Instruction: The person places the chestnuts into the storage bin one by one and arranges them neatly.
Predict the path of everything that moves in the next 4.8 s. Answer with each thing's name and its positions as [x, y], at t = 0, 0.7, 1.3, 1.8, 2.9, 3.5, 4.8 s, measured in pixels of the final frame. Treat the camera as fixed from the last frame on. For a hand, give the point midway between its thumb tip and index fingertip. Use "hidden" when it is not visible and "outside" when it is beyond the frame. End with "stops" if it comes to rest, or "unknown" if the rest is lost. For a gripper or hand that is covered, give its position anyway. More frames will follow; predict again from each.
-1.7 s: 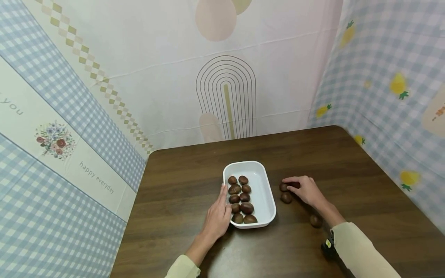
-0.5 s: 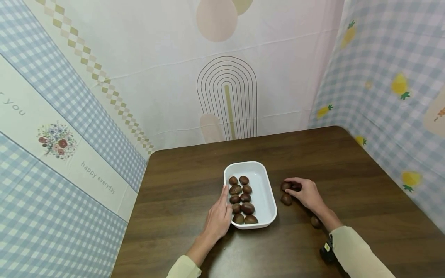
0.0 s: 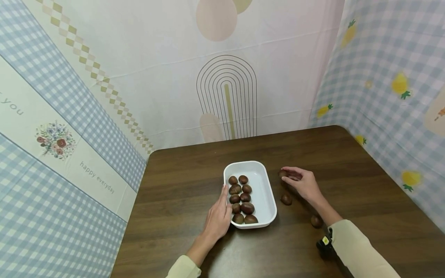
brown chestnut: [284, 174] [266, 189] [260, 205] [261, 213] [263, 218] stops
right hand: [284, 174] [266, 190] [260, 206] [261, 213] [261, 190] [286, 165] [287, 196]

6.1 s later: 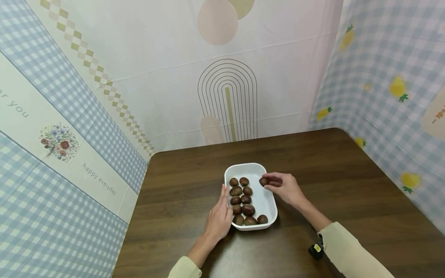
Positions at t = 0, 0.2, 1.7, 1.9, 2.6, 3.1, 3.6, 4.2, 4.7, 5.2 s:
brown chestnut: [264, 181] [262, 183] [260, 210] stops
brown chestnut: [317, 223] [317, 223] [317, 223] [317, 223] [317, 223] [317, 223] [315, 224] [309, 220] [288, 181] [262, 178]
right hand: [265, 181] [262, 183] [259, 201] [259, 197] [295, 160] [319, 193] [316, 218] [310, 217] [287, 182] [263, 177]

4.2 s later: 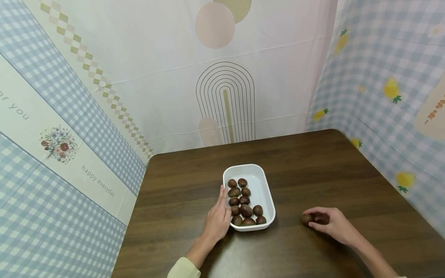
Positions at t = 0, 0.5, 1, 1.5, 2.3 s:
brown chestnut: [307, 219] [285, 182] [260, 178] [254, 189] [254, 201]
right hand: [307, 217] [285, 182] [261, 178] [254, 189] unknown

